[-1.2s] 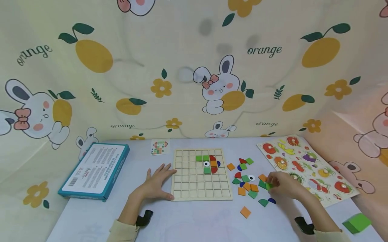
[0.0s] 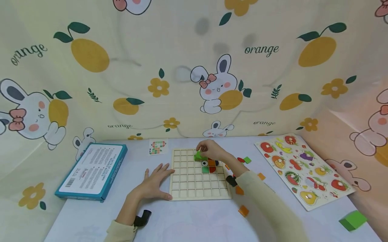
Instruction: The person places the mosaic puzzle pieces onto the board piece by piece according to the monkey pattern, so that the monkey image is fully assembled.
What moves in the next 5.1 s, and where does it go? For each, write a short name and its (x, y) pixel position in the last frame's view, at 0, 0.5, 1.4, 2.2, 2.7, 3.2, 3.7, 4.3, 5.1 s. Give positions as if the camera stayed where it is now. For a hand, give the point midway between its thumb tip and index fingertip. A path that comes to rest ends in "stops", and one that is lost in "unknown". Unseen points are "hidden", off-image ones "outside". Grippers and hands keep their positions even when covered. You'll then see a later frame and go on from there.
light green square tile: (198, 155) (190, 156) stops
red quarter-circle tile: (241, 160) (241, 160) (241, 160) (241, 160) (239, 159) (217, 151) (192, 152) (182, 155) (183, 159)
right hand: (203, 153) (193, 155) (193, 157) (242, 157) (241, 159) (220, 153) (195, 153) (187, 155) (187, 158)

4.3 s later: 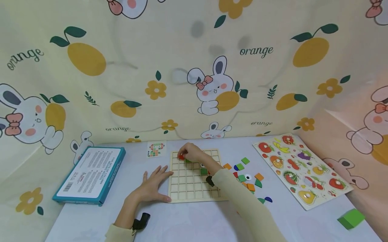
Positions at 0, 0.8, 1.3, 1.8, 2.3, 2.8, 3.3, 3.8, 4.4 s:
orange square tile: (259, 177) (259, 177) (259, 177) hidden hidden hidden (260, 177) (260, 176) (221, 161)
right hand: (185, 156) (186, 159) (187, 156) (222, 159) (256, 173) (260, 176) (261, 177) (261, 177) (225, 159)

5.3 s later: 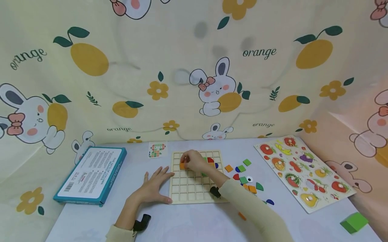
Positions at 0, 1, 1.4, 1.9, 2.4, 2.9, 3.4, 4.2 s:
blue semicircle tile: (270, 202) (270, 202) (270, 202) (270, 202) (269, 200) (249, 179) (196, 165) (177, 165)
right hand: (186, 164) (192, 164) (223, 168) (264, 197) (271, 201) (251, 178) (199, 165) (181, 165)

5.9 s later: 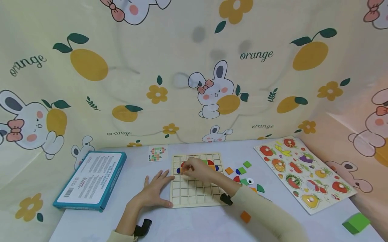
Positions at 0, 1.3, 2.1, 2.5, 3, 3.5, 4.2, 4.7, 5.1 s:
red quarter-circle tile: (236, 179) (236, 179) (236, 179) (236, 180) (233, 172) (207, 168) (236, 177) stops
right hand: (187, 173) (243, 181) (240, 180) (239, 181) (233, 173) (210, 170) (239, 177) (251, 182) (250, 180)

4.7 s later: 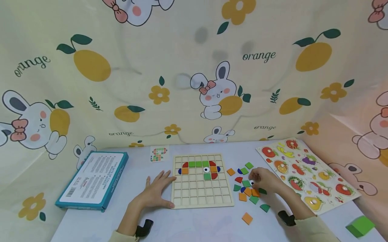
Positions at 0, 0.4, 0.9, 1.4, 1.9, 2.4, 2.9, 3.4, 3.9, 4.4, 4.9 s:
white round eye tile: (252, 182) (251, 180) (220, 167) (196, 168) (192, 169) stops
right hand: (253, 184) (252, 182) (222, 166) (199, 168) (194, 169) (194, 170) (204, 165) (193, 178) (195, 179) (234, 176) (242, 180)

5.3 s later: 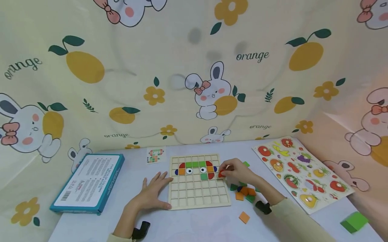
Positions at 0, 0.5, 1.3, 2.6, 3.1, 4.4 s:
red quarter-circle tile: (221, 174) (189, 175) (181, 177) stops
right hand: (223, 172) (192, 173) (184, 178) (187, 188) (192, 188) (240, 170)

